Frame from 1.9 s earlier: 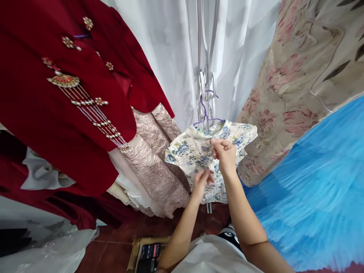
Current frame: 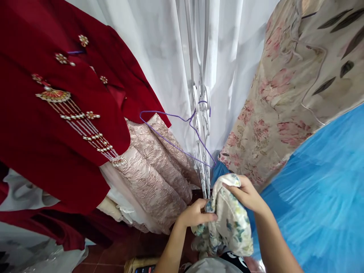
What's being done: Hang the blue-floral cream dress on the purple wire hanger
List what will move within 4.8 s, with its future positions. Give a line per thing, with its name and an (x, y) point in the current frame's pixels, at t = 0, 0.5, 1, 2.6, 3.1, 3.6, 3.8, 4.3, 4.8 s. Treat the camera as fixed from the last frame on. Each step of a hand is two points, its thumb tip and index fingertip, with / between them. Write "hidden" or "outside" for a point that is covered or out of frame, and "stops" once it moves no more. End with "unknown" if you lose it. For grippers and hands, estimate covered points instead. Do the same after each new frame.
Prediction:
blue-floral cream dress: (226, 218) (202, 191) (195, 172) (196, 177) (194, 174) (200, 173) (200, 177) (203, 179) (212, 172)
purple wire hanger: (185, 133) (185, 133) (185, 133) hidden (208, 140) stops
left hand: (215, 215)/(217, 211) (166, 187)/(167, 182) (147, 143)/(150, 139) unknown
right hand: (223, 185)/(226, 191) (208, 145)/(204, 148) (221, 151)/(220, 151) (215, 203)/(213, 207) (210, 190)/(211, 190) (202, 190)/(206, 195) (210, 191)/(213, 198) (205, 193)/(209, 199) (213, 194)/(218, 203)

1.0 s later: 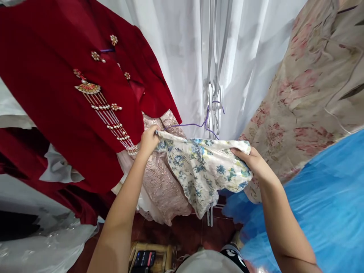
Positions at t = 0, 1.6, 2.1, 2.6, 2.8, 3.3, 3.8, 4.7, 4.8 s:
blue-floral cream dress: (202, 168) (203, 172) (200, 171) (206, 170) (206, 174) (208, 176) (218, 170) (220, 177) (219, 174)
purple wire hanger: (202, 130) hidden (217, 138) stops
right hand: (230, 150)/(229, 150) (219, 199)/(217, 203) (215, 187)/(216, 188) (207, 186)/(210, 192) (215, 188)/(217, 195) (209, 190)/(213, 196) (218, 191)/(221, 201) (222, 144)/(221, 150) (221, 142)/(220, 148)

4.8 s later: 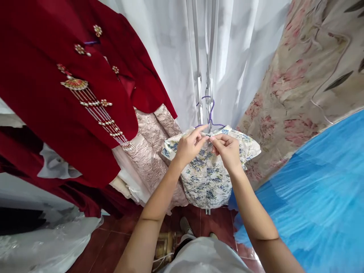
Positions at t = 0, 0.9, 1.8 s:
blue-floral cream dress: (209, 167) (197, 173) (237, 212)
right hand: (210, 136)/(210, 142) (194, 176)/(195, 173) (259, 191)/(258, 190)

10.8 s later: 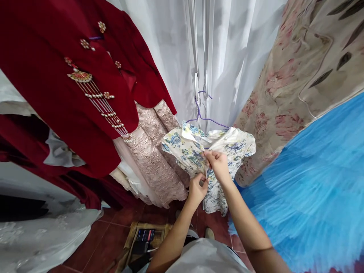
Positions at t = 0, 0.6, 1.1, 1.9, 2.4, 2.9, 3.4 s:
blue-floral cream dress: (209, 158) (209, 157) (211, 162) (198, 151) (213, 157) (216, 169) (207, 206)
left hand: (208, 179)/(207, 183) (207, 170)/(208, 168) (203, 128)/(205, 131) (155, 125)/(156, 126) (170, 157)/(172, 155) (183, 175)/(186, 177) (216, 191)/(219, 188)
right hand: (204, 151)/(203, 159) (206, 130)/(205, 139) (204, 133)/(206, 140) (193, 164)/(195, 172) (203, 165)/(205, 173) (212, 181)/(214, 189) (208, 211)/(203, 200)

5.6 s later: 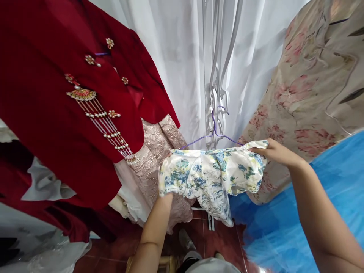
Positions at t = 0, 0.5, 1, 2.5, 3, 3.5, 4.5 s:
blue-floral cream dress: (209, 176) (223, 186) (227, 189) (236, 205) (201, 200) (192, 194) (190, 187)
right hand: (248, 151)/(249, 153) (253, 151)/(256, 155) (273, 163)/(269, 164) (263, 170)/(262, 171) (230, 168)/(229, 172) (223, 172)/(232, 179) (221, 171)/(233, 178)

